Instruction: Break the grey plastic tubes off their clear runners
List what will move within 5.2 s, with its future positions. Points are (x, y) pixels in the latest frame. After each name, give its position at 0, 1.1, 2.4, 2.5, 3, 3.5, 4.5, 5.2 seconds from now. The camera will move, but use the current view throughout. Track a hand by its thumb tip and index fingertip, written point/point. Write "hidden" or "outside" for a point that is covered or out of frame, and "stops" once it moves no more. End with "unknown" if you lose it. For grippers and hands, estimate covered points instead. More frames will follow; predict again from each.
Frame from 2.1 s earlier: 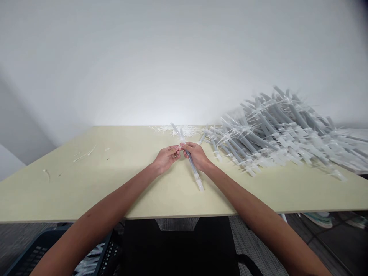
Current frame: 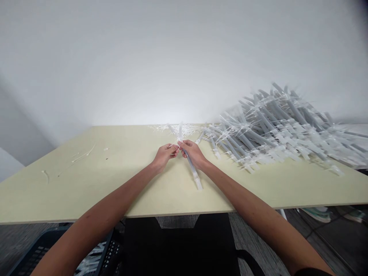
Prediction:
Y-shaped grey tube assembly: (188, 156) (188, 154) (190, 154) (189, 154) (188, 153) (180, 154) (179, 154) (201, 130)
right hand: (180, 143)/(180, 145) (185, 138)/(182, 144) (183, 140)/(181, 144) (182, 141)/(180, 145) (184, 138)/(180, 141) (182, 140)/(180, 145) (182, 140)/(180, 144) (205, 121)/(202, 122)

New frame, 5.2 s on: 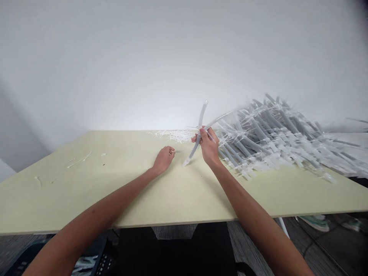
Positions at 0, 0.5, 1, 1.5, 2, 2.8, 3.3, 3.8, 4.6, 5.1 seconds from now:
Y-shaped grey tube assembly: (199, 137) (195, 138) (191, 140) (190, 141) (190, 134) (191, 136) (188, 135) (189, 135) (184, 145) (186, 139)
white zip tie: hidden hidden (180, 155) (177, 154) (173, 153) (179, 160) stops
right hand: (203, 129)/(200, 130) (189, 140)/(187, 135) (187, 142)/(185, 140) (188, 144)/(184, 140) (189, 140)/(186, 137) (182, 148)/(184, 150) (182, 151)/(186, 155) (182, 148)/(186, 155) (179, 154)/(184, 163) (181, 149)/(181, 156)

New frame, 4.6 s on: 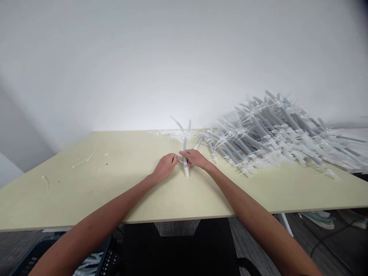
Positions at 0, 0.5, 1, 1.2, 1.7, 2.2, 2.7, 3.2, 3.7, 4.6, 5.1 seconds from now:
Y-shaped grey tube assembly: (185, 143) (186, 138) (187, 135) (189, 136) (192, 138) (192, 138) (190, 136) (189, 135) (187, 135) (187, 135) (182, 134)
left hand: (176, 156)/(178, 163) (176, 156)/(176, 162) (177, 156)/(179, 159) (178, 157)/(178, 161) (176, 156)/(177, 161) (178, 157)/(176, 160) (185, 164)/(180, 159) (178, 157)/(179, 160) stops
right hand: (180, 152)/(185, 162) (182, 147)/(181, 155) (181, 148)/(179, 152) (181, 151)/(181, 155) (181, 154)/(179, 155) (181, 153)/(181, 156) (181, 152)/(183, 156) (182, 151)/(184, 155) (179, 152)/(179, 153) stops

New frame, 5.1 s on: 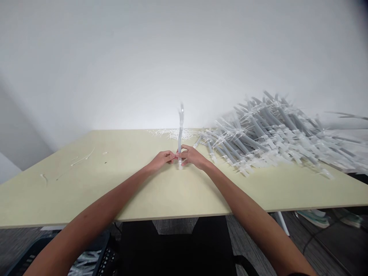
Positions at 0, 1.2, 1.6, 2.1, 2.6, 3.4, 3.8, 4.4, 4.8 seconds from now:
right hand: (177, 156)/(179, 154) (179, 146)/(178, 148) (180, 146)/(179, 149) (178, 147)/(179, 150) (177, 154)/(178, 149) (180, 147)/(180, 147) stops

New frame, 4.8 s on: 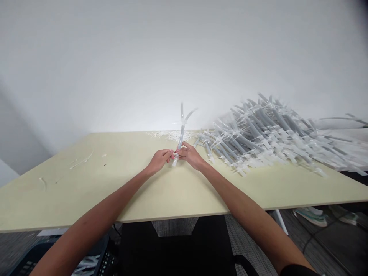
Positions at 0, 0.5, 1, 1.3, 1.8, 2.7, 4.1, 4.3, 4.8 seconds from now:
Y-shaped grey tube assembly: (182, 132) (185, 135) (184, 135) (184, 136) (184, 136) (189, 140) (187, 141) (188, 136) (189, 141)
white zip tie: (175, 155) (175, 153) (174, 154) (174, 155) (174, 155) (173, 152) (179, 147) hidden hidden
left hand: (172, 151)/(173, 159) (176, 154)/(175, 155) (175, 154)/(175, 157) (175, 153)/(174, 157) (172, 153)/(171, 156) (173, 152)/(172, 155) (179, 153)/(176, 145) (187, 153)/(189, 142) (188, 150)/(191, 140)
right hand: (178, 152)/(180, 149) (177, 149)/(179, 150) (177, 150)/(177, 150) (177, 149)/(178, 149) (175, 151)/(178, 150) (176, 150)/(176, 149) (182, 144)/(180, 146) (187, 140)/(184, 141) (188, 140)/(187, 142)

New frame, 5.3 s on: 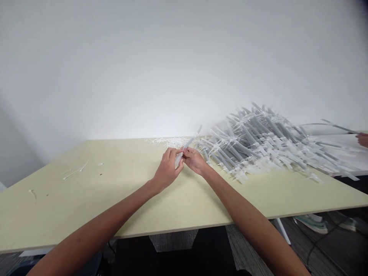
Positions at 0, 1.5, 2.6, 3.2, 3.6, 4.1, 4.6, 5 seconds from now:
Y-shaped grey tube assembly: (186, 146) (188, 146) (187, 142) (177, 157) (178, 152) (185, 142) stops
white zip tie: hidden (171, 160) hidden (178, 175) (180, 171) (182, 165) (183, 163) (183, 162)
left hand: (181, 160)/(183, 152) (170, 157)/(169, 160) (197, 165)/(204, 153) (164, 160)/(164, 164) (160, 152)/(161, 150) (164, 153)/(163, 152) (163, 152)/(160, 155) (154, 155)/(158, 151)
right hand: (183, 150)/(182, 151) (173, 160)/(178, 156) (188, 148)/(184, 144) (178, 172)/(179, 173) (178, 166)/(179, 166) (181, 159)/(182, 156) (181, 157)/(181, 152) (181, 155)/(181, 152)

